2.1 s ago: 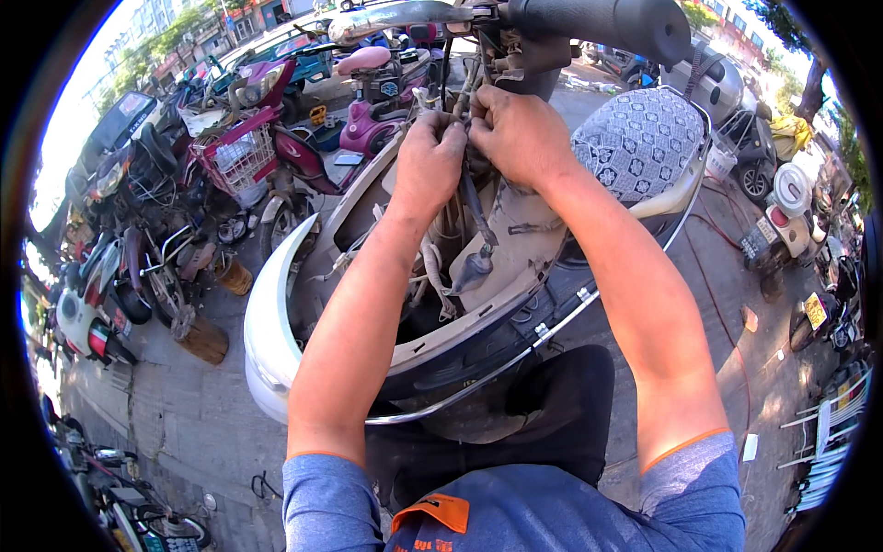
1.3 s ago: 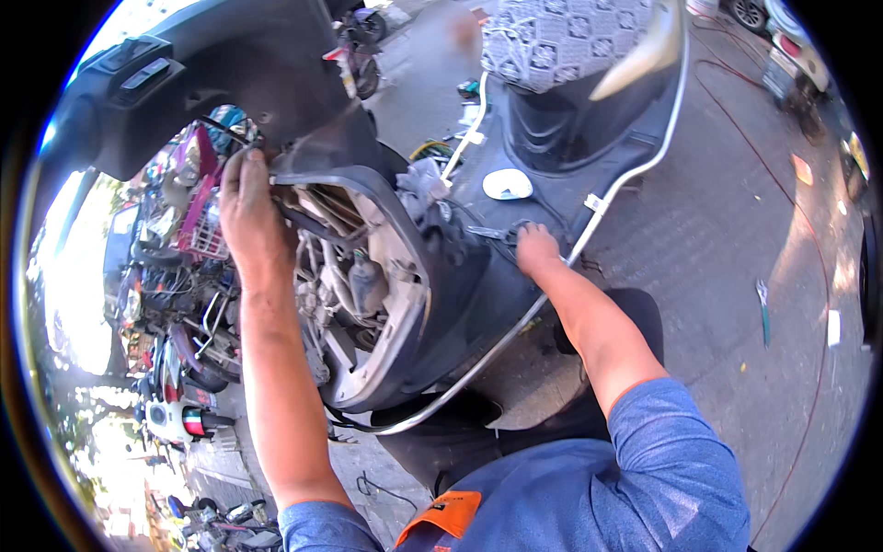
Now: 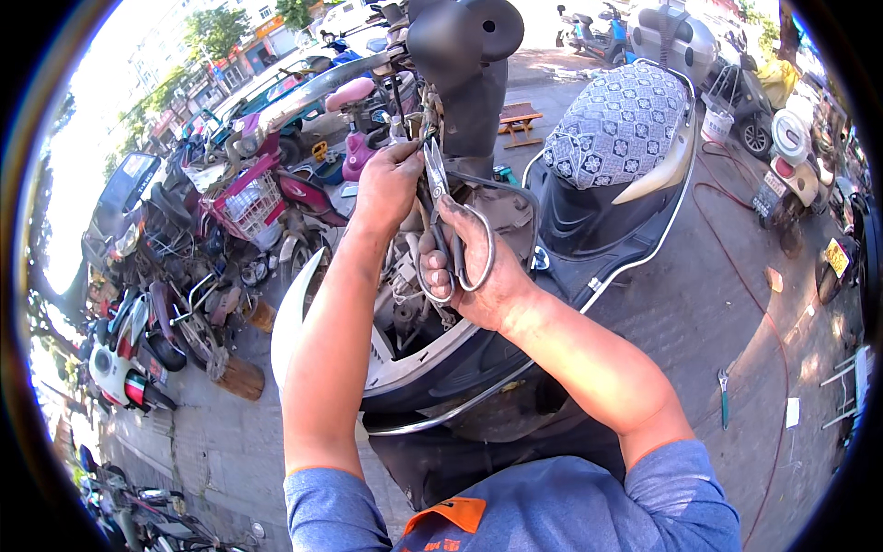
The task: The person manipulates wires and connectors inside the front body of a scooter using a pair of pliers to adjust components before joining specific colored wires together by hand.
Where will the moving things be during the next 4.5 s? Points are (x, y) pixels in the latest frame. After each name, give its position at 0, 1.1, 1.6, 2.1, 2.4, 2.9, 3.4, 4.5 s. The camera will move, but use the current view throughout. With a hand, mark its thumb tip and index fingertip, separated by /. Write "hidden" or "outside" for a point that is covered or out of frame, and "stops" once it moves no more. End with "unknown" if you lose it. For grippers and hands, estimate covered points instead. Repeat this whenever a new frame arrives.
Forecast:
large metal scissors: (446, 221) (438, 222) (447, 216) (435, 214) (429, 217) (423, 216) (418, 218) (476, 290)
black-sleeved bundle of colored wires: (422, 177) (428, 159) (430, 167) (422, 163) (424, 161) (418, 170) (418, 178) (420, 184)
right hand: (447, 201)/(431, 245) (435, 211)/(425, 243) (450, 194)/(430, 225) (429, 197)/(422, 227) (411, 216)/(416, 246) (406, 226)/(424, 245) (405, 230)/(424, 241) (461, 320)/(470, 309)

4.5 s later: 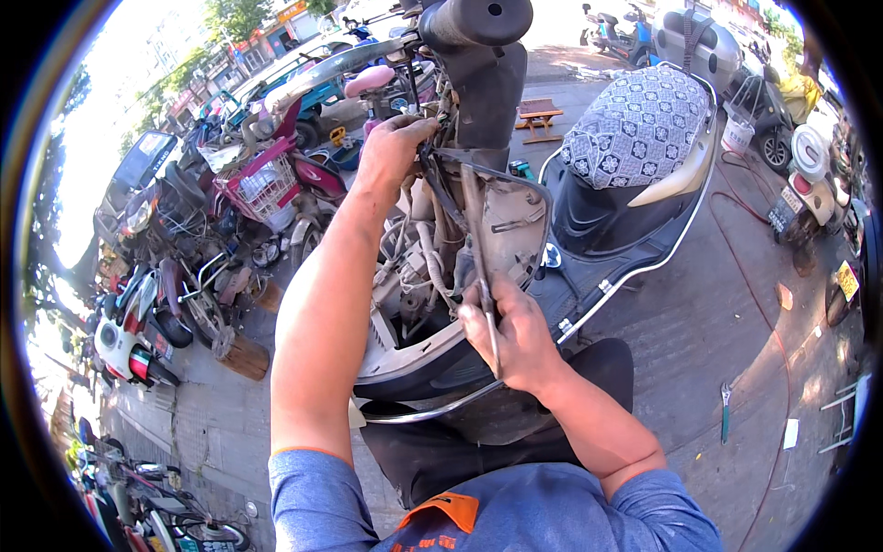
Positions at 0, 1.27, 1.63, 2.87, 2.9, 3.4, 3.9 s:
large metal scissors: (481, 283) hidden hidden hidden hidden hidden (535, 296)
left hand: (430, 125)/(435, 125) (435, 137)/(438, 137) (424, 129)/(432, 131) (427, 128)/(435, 131) (427, 128)/(435, 130) (432, 130)/(447, 123) (419, 132)/(405, 143)
right hand: (463, 313)/(474, 302) (549, 159)/(548, 150) (454, 121)/(444, 115) (450, 140)/(454, 132) (450, 141)/(454, 133) (456, 134)/(461, 130) (453, 123)/(452, 113)

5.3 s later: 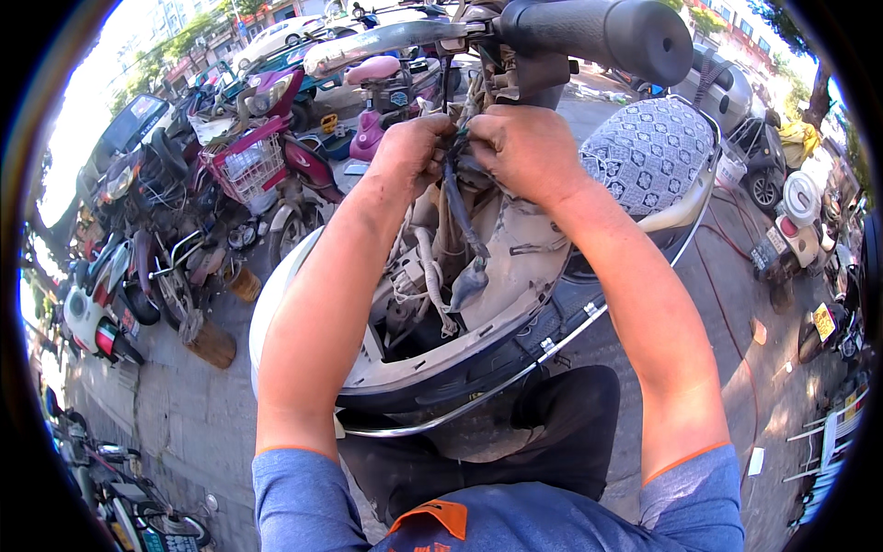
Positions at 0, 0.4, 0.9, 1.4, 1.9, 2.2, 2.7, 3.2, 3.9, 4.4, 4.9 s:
black-sleeved bundle of colored wires: (450, 172) (458, 181) (451, 180) (447, 174) (458, 174) (457, 175) (462, 176) (448, 174) (424, 172) (442, 176) (436, 171)
left hand: (451, 122)/(448, 129) (443, 130)/(452, 140) (440, 137)/(451, 147) (446, 131)/(448, 141) (456, 144)/(450, 146) (451, 152)/(443, 153) (452, 161)/(442, 158) (431, 155)/(430, 159) (423, 127)/(433, 125) (440, 132)/(450, 133) (433, 128)/(446, 126)

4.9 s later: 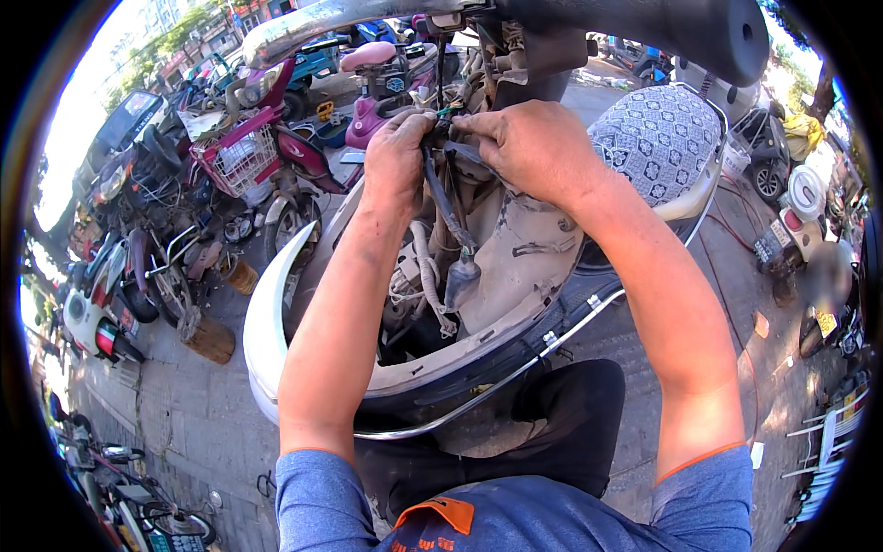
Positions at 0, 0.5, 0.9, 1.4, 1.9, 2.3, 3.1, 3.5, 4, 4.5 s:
black-sleeved bundle of colored wires: (430, 163) (443, 165) (443, 171) (431, 164) (435, 157) (470, 161) (483, 172) (504, 156) (531, 164) (517, 210)
left hand: (426, 116)/(441, 113) (444, 123)/(443, 130) (445, 115)/(443, 121) (437, 104)/(450, 99) (433, 117)/(430, 100) (455, 136)/(443, 133) (498, 273)/(482, 231) (450, 463)/(463, 476) (470, 481)/(477, 499) (431, 239)/(453, 255)
right hand: (485, 141)/(468, 129) (489, 141)/(477, 137) (487, 140)/(472, 130) (490, 137)/(471, 127) (483, 125)/(479, 117) (470, 121)/(474, 140) (463, 129)/(480, 142) (490, 124)/(491, 141) (534, 157)/(524, 160) (524, 207)/(521, 210)

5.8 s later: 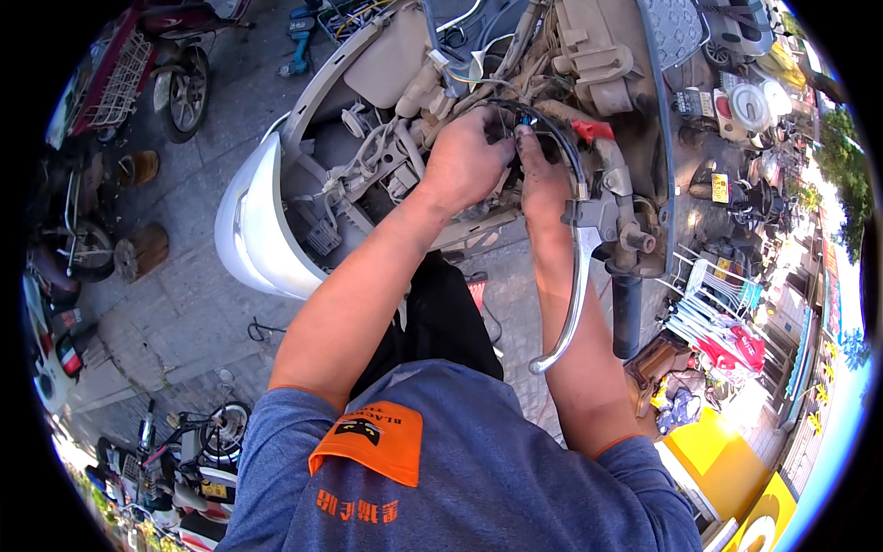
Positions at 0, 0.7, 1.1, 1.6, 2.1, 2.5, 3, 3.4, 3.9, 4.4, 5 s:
black-sleeved bundle of colored wires: (519, 138) (511, 145) (507, 146) (502, 149) (504, 150) (503, 148) (508, 147) (506, 146) (506, 149) (501, 148) (497, 148)
left hand: (513, 137)/(509, 124) (499, 129)/(508, 117) (498, 130)/(503, 120) (498, 139)/(489, 134) (503, 135)/(495, 137) (516, 131)/(492, 140) (508, 125)/(500, 135) (501, 121)/(503, 127) (503, 147)/(488, 145) (490, 143)/(481, 133) (495, 137)/(491, 139)
right hand: (522, 127)/(524, 117) (526, 135)/(520, 140) (516, 140)/(515, 142) (503, 157)/(505, 148) (517, 141)/(511, 133) (515, 142)/(507, 128) (530, 142)/(536, 124) (525, 141)/(526, 126) (519, 142)/(517, 130) (508, 157)/(504, 143) (509, 172)/(500, 149)

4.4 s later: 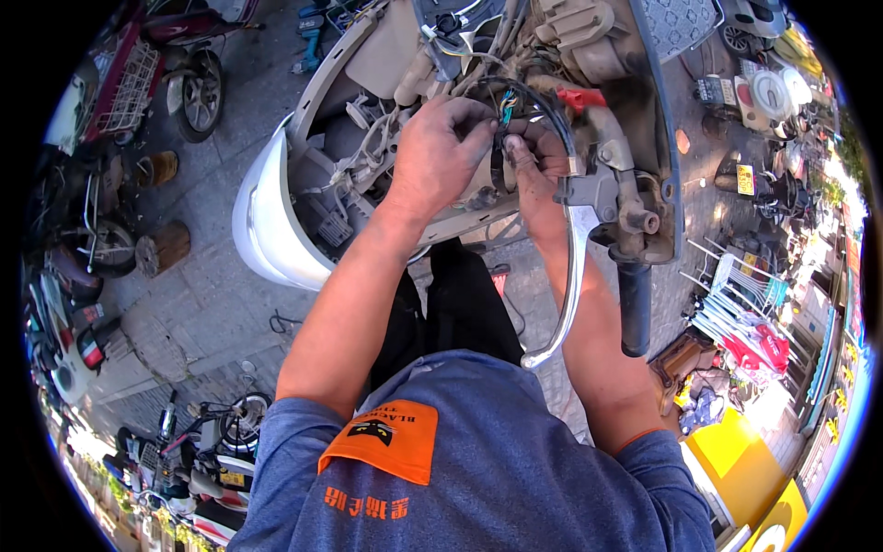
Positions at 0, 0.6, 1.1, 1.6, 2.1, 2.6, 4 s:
left hand: (487, 125)/(479, 117) (493, 119)/(492, 123) (484, 114)/(489, 120) (480, 113)/(484, 115) (476, 112)/(487, 117) (481, 108)/(491, 116) (485, 131)/(486, 114)

